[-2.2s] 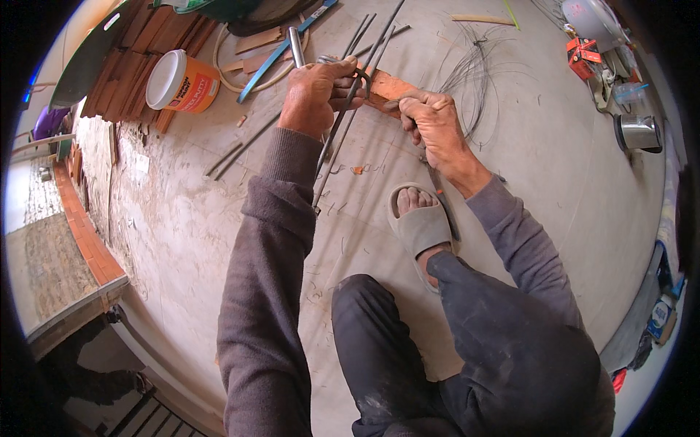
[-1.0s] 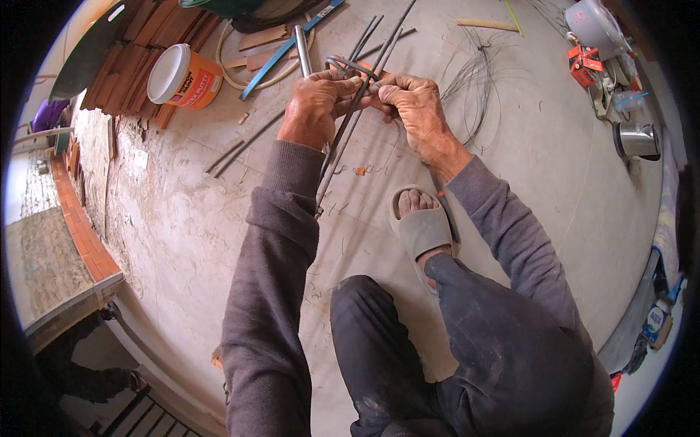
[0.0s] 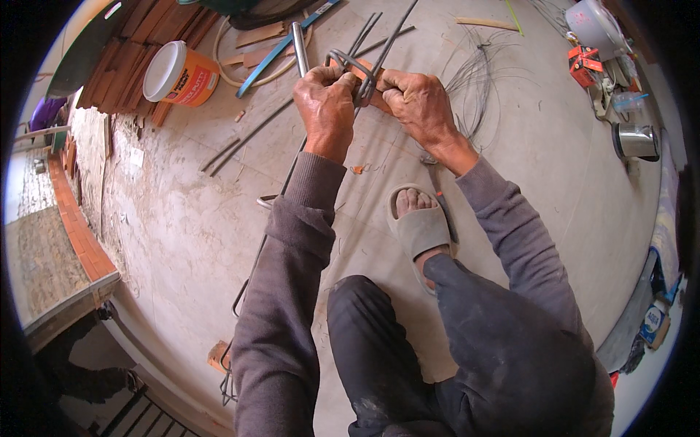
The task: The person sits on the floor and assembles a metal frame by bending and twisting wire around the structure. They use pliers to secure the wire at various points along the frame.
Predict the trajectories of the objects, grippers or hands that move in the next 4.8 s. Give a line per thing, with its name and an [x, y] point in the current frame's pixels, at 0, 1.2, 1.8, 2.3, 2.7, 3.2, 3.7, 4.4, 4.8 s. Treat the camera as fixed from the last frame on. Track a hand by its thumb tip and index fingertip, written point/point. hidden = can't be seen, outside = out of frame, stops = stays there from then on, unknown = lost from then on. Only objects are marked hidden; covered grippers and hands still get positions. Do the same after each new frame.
rebar cage frame: [270, 203] [269, 202] [285, 206] stops
short piece of tie wire: [373, 87] [372, 85] [373, 83] [375, 78] [374, 84] [371, 85] [370, 84] [374, 72] [372, 73]
left hand: [352, 72]/[349, 74] [352, 77]/[349, 75] [358, 81]/[354, 79] [366, 79]/[362, 76] [360, 78]/[357, 73] [360, 71]/[356, 70] [360, 72]/[356, 67] [369, 75]/[365, 69] [369, 73]/[371, 70]
right hand: [389, 88]/[387, 86] [387, 85]/[379, 84] [387, 83]/[382, 82] [376, 82]/[382, 78] [387, 80]/[395, 85] [382, 85]/[387, 91] [370, 83]/[380, 93] [358, 78]/[371, 65] [358, 76]/[366, 70]

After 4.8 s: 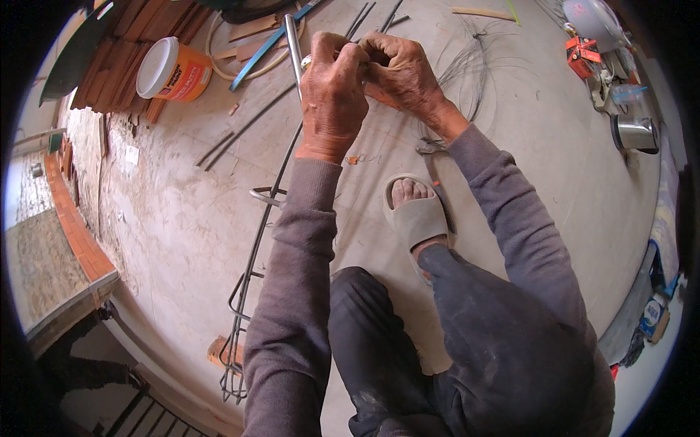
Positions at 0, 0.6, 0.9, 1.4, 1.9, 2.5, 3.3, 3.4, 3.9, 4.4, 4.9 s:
left hand: [361, 62]/[363, 59] [356, 65]/[353, 57] [356, 61]/[353, 56] [364, 61]/[359, 55] [356, 69]/[361, 62] [352, 74]/[356, 65] [368, 64]/[367, 60] [349, 70]/[349, 67] [358, 63]/[357, 63] stops
right hand: [350, 66]/[358, 59] [359, 60]/[360, 61] [365, 66]/[360, 57] [377, 56]/[372, 43] [376, 46]/[390, 44] [349, 24]/[356, 23] [365, 39]/[365, 33] [360, 29]/[360, 21] [388, 55]/[376, 42] [373, 60]/[376, 52] [376, 63]/[375, 63]

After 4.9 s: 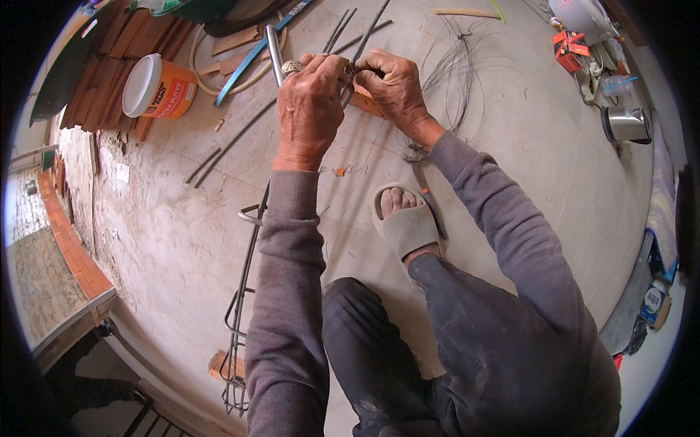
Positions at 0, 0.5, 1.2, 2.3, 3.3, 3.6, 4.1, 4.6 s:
short piece of tie wire: [352, 72] [363, 91] [379, 119] [363, 124] [363, 101] [358, 83] [349, 52] [371, 83]
right hand: [359, 72]/[359, 72] [359, 82]/[353, 80] [360, 71]/[353, 75] [369, 85]/[345, 79] [381, 107]/[357, 90] [369, 93]/[345, 81] [353, 28]/[360, 19] [392, 90]/[392, 95]

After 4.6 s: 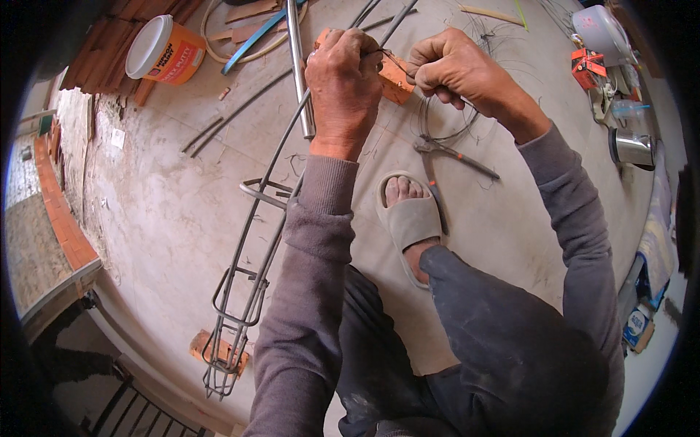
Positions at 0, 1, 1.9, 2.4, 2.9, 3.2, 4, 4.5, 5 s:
long-handled pincer pliers: hidden [445, 162] [475, 158] [527, 70] outside outside [425, 4] [427, 7] [422, 2]
short piece of tie wire: [398, 63] [431, 45] stops
left hand: [376, 52]/[371, 48] [386, 79]/[386, 66] [463, 182]/[460, 176] [369, 85]/[354, 70] [383, 61]/[374, 41] [392, 59]/[371, 36] [399, 61]/[374, 38] [355, 33]/[365, 63] [370, 28]/[384, 51]
right hand: [419, 74]/[417, 79] [461, 156]/[459, 149] [473, 203]/[449, 189] [529, 108]/[515, 66] outside outside outside outside outside

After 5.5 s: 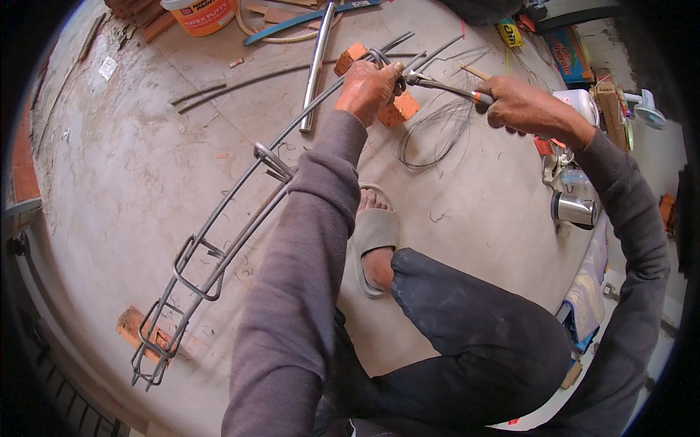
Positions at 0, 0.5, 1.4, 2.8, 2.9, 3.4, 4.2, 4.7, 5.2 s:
long-handled pincer pliers: [465, 94] [462, 125] [483, 104] [460, 124] [458, 124] [439, 128] [446, 137] [447, 146] [468, 161]
left hand: [400, 65]/[397, 89] [397, 74]/[382, 84] [459, 94]/[462, 83] [401, 61]/[396, 80] [400, 60]/[395, 80] [400, 59]/[390, 83] [400, 59]/[395, 79] [412, 125]/[429, 85] [459, 137]/[464, 129]
right hand: [494, 115]/[492, 111] [475, 143]/[460, 152] [509, 114]/[497, 73] [498, 163]/[470, 151] [494, 164]/[466, 150] [462, 167]/[439, 147] [480, 176]/[432, 169] [475, 175]/[445, 179] [486, 167]/[460, 172]

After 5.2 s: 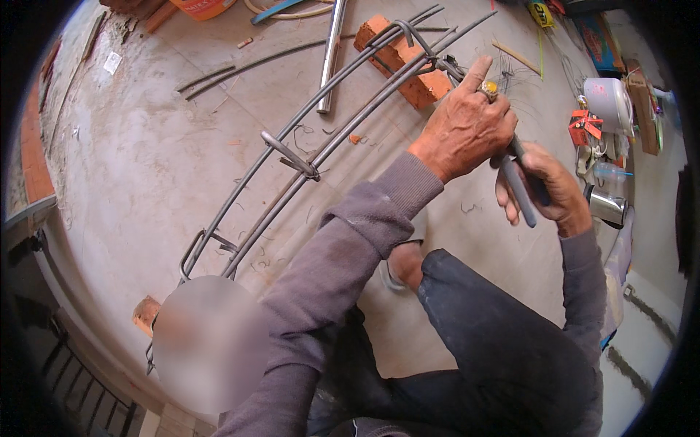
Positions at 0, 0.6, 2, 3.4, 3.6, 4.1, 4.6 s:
long-handled pincer pliers: [505, 150] [512, 133] [518, 123] [515, 139] [511, 133] [516, 127] [500, 162]
left hand: [494, 121]/[500, 113] [492, 116]/[509, 101] [491, 118]/[517, 83] [497, 124]/[520, 97] [498, 114]/[502, 105] [487, 117]/[502, 99] [487, 134]/[496, 123]
right hand: [526, 160]/[496, 162] [530, 170]/[525, 158] [532, 160]/[517, 147] [527, 149]/[503, 157] [517, 161]/[516, 133] [527, 148]/[520, 117] [518, 163]/[484, 179]

